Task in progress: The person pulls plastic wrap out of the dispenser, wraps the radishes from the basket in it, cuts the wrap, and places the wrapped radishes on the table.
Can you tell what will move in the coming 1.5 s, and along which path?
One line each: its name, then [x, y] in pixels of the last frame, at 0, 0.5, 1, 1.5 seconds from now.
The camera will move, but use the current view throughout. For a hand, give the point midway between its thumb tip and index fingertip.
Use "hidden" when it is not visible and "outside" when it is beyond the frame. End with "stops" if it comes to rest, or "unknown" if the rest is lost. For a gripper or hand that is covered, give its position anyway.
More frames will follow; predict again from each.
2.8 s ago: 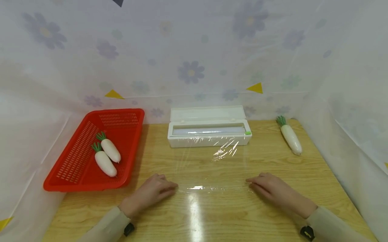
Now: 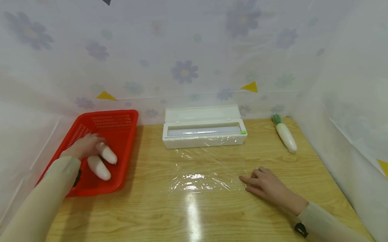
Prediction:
white radish with green leaves: [105, 152] [110, 150] [108, 133] [120, 121]

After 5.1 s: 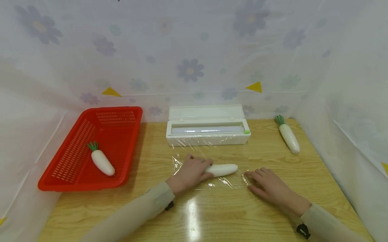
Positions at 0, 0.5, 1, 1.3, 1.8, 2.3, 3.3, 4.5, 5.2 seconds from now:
white radish with green leaves: [218, 170] [216, 168] [214, 167] [212, 166] [212, 167] [211, 166] stops
left hand: [215, 170] [213, 167] [209, 167] [207, 166] [204, 166] [188, 187] [185, 176] [184, 161] [184, 156]
right hand: [248, 181] [248, 183] [248, 182] [249, 182] [249, 182] [251, 190] [251, 169] [237, 160] [223, 165]

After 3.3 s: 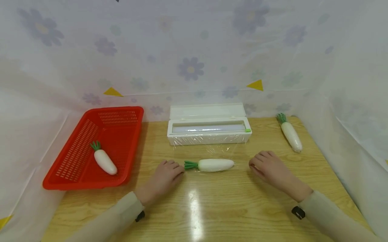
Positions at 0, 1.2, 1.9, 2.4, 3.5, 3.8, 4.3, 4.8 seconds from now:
white radish with green leaves: [212, 165] [212, 165] [211, 163] [212, 162] [211, 156] [210, 154] [210, 151] [211, 150]
clear plastic wrap sheet: [212, 155] [210, 155] [210, 155] [211, 153] [211, 150] [211, 149] stops
left hand: [186, 175] [185, 160] [185, 155] [209, 163] [206, 156] [206, 154] stops
right hand: [252, 168] [238, 159] [224, 164] [225, 163] [222, 155] [224, 155] [223, 153] [224, 151]

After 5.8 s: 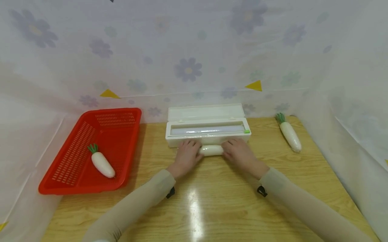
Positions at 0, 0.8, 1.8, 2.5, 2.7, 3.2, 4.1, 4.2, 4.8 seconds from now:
white radish with green leaves: [210, 150] [210, 154] [218, 151] stops
clear plastic wrap sheet: [210, 147] [210, 149] [226, 145] stops
green slide cutter: [247, 131] [247, 131] [247, 131] [247, 131] [247, 131] [244, 131] [237, 131] stops
left hand: [204, 150] [207, 153] [233, 143] [250, 131] [250, 131] [247, 132] [242, 133] stops
right hand: [224, 148] [246, 131] stops

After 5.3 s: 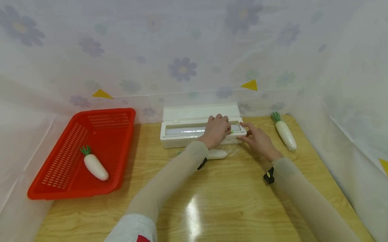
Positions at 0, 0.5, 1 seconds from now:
green slide cutter: [229, 131] [224, 132] [207, 133]
left hand: [233, 133] [229, 133] [213, 133]

